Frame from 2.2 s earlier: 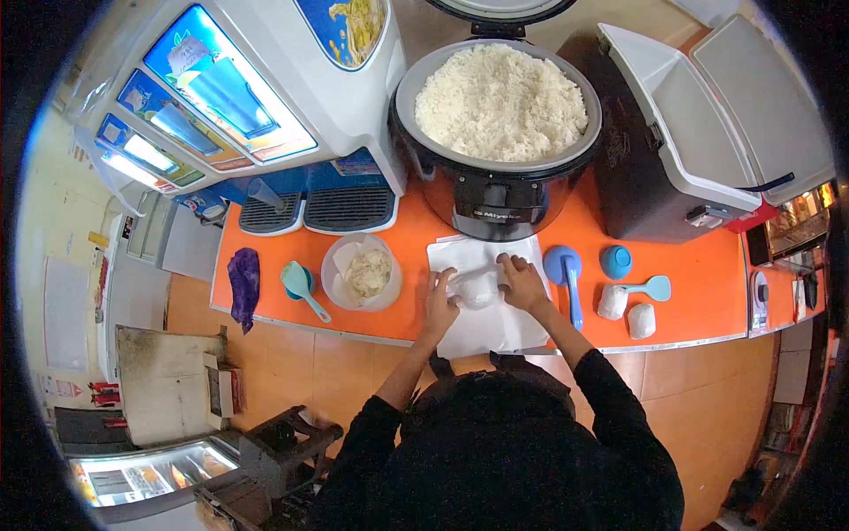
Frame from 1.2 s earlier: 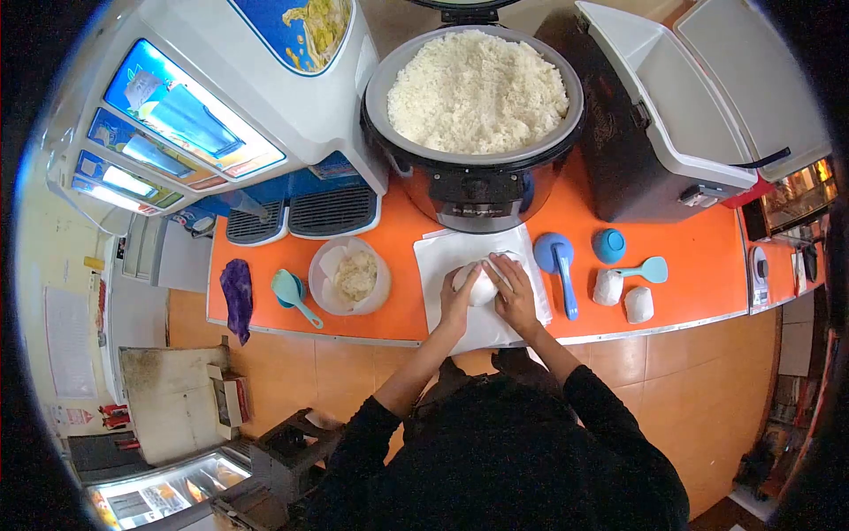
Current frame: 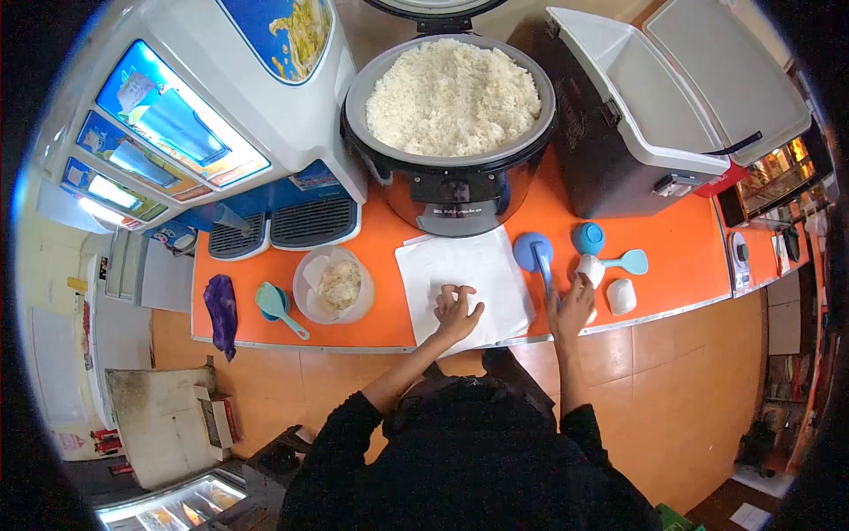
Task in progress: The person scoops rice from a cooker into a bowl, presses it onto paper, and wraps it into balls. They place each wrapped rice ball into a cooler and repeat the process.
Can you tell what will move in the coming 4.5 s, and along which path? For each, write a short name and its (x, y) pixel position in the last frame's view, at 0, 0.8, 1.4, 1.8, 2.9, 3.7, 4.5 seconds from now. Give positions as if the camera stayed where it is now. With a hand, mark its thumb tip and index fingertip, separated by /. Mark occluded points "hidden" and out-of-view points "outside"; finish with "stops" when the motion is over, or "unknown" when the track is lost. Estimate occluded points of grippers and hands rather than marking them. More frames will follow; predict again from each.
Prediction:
blue plastic rice scoop: (536, 258) (420, 64) (432, 133) (415, 89) (440, 96) (415, 131) (475, 229)
left hand: (482, 308)/(473, 292) (450, 194)/(396, 179) (446, 188)/(401, 170) (446, 188)/(404, 170) (444, 191)/(407, 174) (446, 192)/(410, 175) (448, 303)/(422, 267)
right hand: (553, 286)/(575, 271) (438, 54)/(439, 51) (458, 125)/(461, 110) (447, 82)/(439, 66) (469, 84)/(473, 73) (444, 126)/(448, 111) (507, 253)/(506, 258)

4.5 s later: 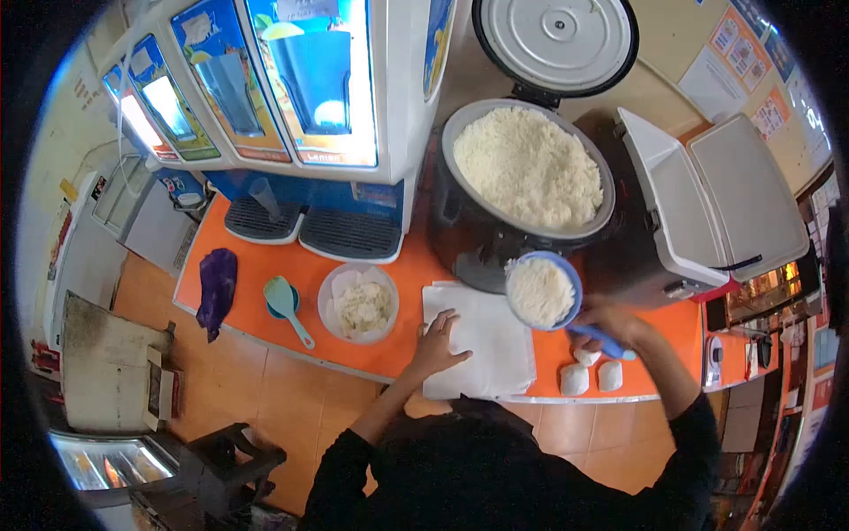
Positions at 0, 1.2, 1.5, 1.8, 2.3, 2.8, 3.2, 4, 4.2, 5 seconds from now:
blue plastic rice scoop: (549, 295) (471, 339) (535, 335) (545, 329) stops
left hand: (469, 351)/(454, 311) (462, 371)/(444, 312) (462, 388)/(457, 367) (465, 374)/(459, 373) (442, 344)/(433, 345) (434, 334)/(433, 349) (413, 339)/(414, 358) (445, 327)/(454, 317) (465, 326)/(477, 308) (485, 321)/(479, 310)
right hand: (568, 320)/(562, 324) (468, 340)/(481, 324) (539, 333)/(550, 323) (510, 347)/(524, 326) (522, 337)/(519, 336) (522, 328)/(526, 326) (524, 336)/(531, 322) (476, 360)/(472, 333) stops

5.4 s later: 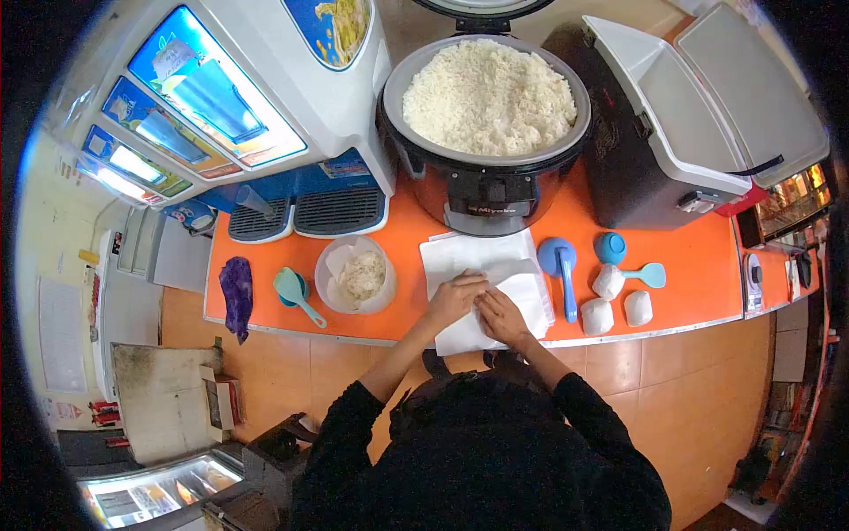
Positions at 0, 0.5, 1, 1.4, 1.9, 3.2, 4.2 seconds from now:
blue plastic rice scoop: (560, 265) (560, 265) (560, 265) (560, 265) (560, 265) (560, 265) (572, 80)
paper-wrapped rice ball: (475, 283) (481, 285) (474, 284) (474, 286) (481, 283) (590, 267) (573, 287)
left hand: (479, 293)/(487, 288) (470, 316)/(476, 301) (453, 287)/(454, 273) (456, 292)/(456, 283) (466, 280)/(462, 276) (525, 308)/(524, 294) (467, 263)/(454, 242)
right hand: (484, 317)/(476, 300) (494, 312)/(492, 298) (501, 289)/(501, 269) (494, 286)/(495, 281) (497, 301)/(501, 268) (598, 257)/(594, 258) (601, 98)/(609, 84)

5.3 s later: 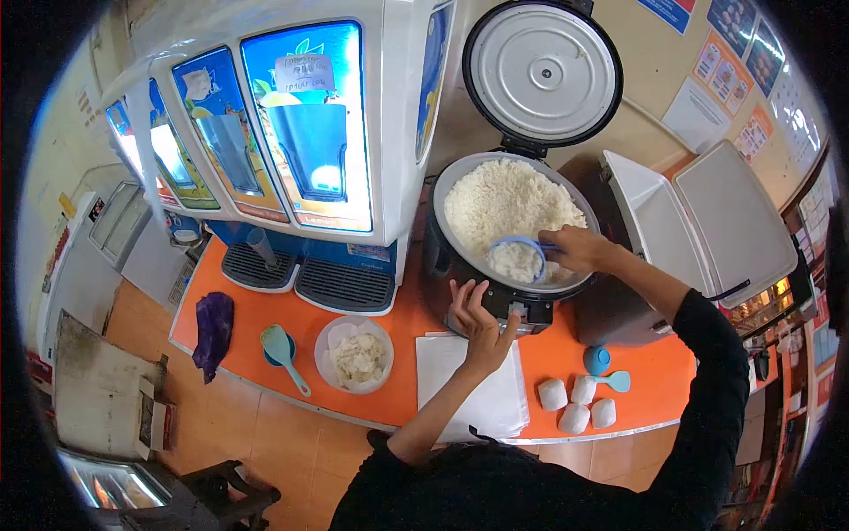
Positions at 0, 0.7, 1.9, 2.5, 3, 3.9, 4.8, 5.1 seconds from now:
blue plastic rice scoop: (521, 258) (485, 236) (484, 379) (462, 384) (544, 355) (544, 344) stops
paper-wrapped rice ball: hidden hidden hidden hidden (463, 384) (465, 382) (464, 366) (466, 372)
right hand: (546, 253)/(543, 241) (510, 232)/(511, 219) (497, 399)/(504, 378) (461, 385)/(475, 371) (545, 354)/(560, 350) (504, 370)/(506, 378) (474, 412)/(469, 385) (475, 411)/(470, 387)

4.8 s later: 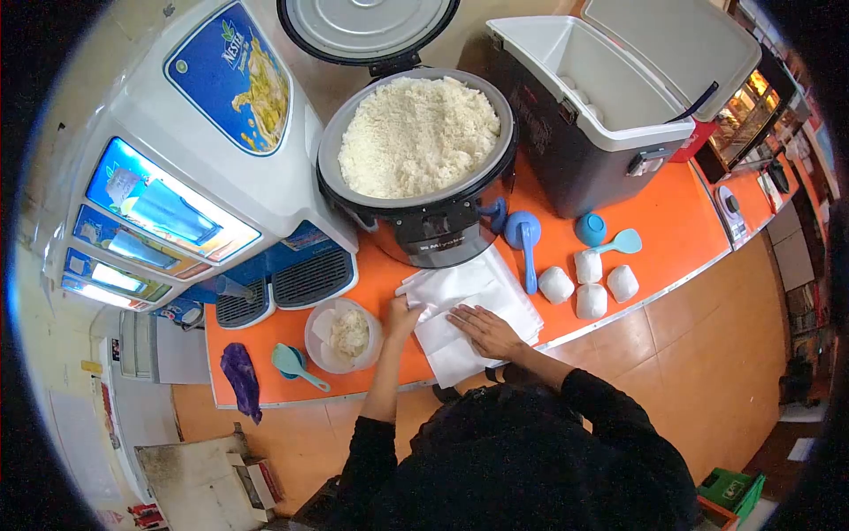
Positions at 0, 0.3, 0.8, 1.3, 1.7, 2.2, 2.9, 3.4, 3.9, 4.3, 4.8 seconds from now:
paper-wrapped rice ball: (446, 297) (446, 303) (466, 309) (458, 314) (457, 317) (465, 312) (608, 222) (607, 116) (604, 137) stops
left hand: (421, 310)/(424, 298) (442, 317)/(447, 287) (464, 342)/(466, 321) (440, 332)/(438, 324) (441, 326)/(439, 318) (441, 310)/(445, 306) (591, 213)/(585, 211) (571, 295)/(567, 270) (571, 306)/(556, 272) (580, 290)/(559, 273) (580, 287)/(556, 274)
right hand: (474, 338)/(452, 316) (475, 337)/(454, 317) (480, 339)/(470, 327) (485, 311)/(480, 298) (477, 311)/(473, 302) (489, 322)/(486, 290) (611, 220)/(600, 222) (621, 119)/(603, 109) (621, 145)/(592, 128) (599, 125)/(578, 107) (590, 112)/(576, 104)

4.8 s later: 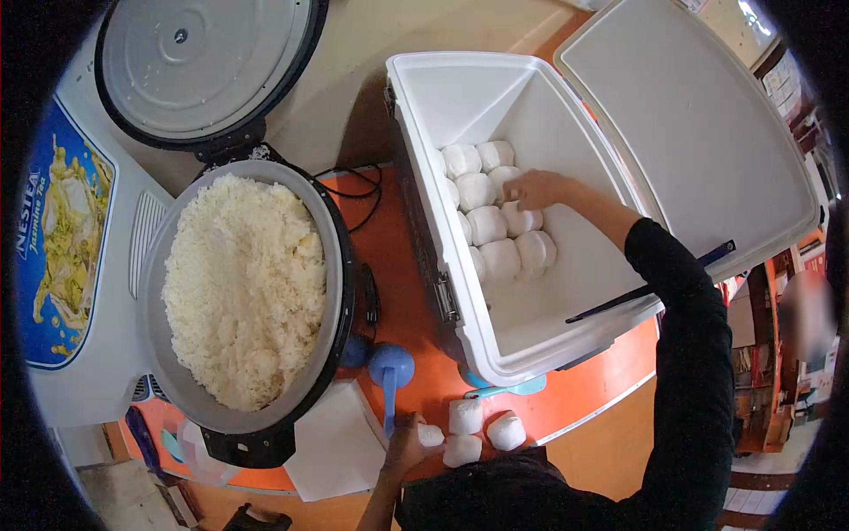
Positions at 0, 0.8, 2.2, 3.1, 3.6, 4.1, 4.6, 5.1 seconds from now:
paper-wrapped rice ball: (462, 450) (462, 450) (462, 448) (446, 445) (476, 145) (463, 148) (470, 143) (462, 148)
paper-wrapped rice ball: (427, 437) (425, 441) (432, 155) stops
left hand: (447, 447)/(424, 424) (438, 439)/(424, 427) (472, 454)/(452, 439) (435, 472)/(377, 448) (449, 435)/(429, 400) (467, 415)/(450, 392) (463, 438)/(448, 420) (466, 445)/(450, 427)
right hand: (522, 211)/(505, 194) (504, 168)/(492, 156) (452, 139)/(456, 129) (461, 143)/(464, 163) (492, 170)/(470, 132) (466, 169)/(456, 131) (441, 170)/(426, 141) (462, 152)/(455, 132)

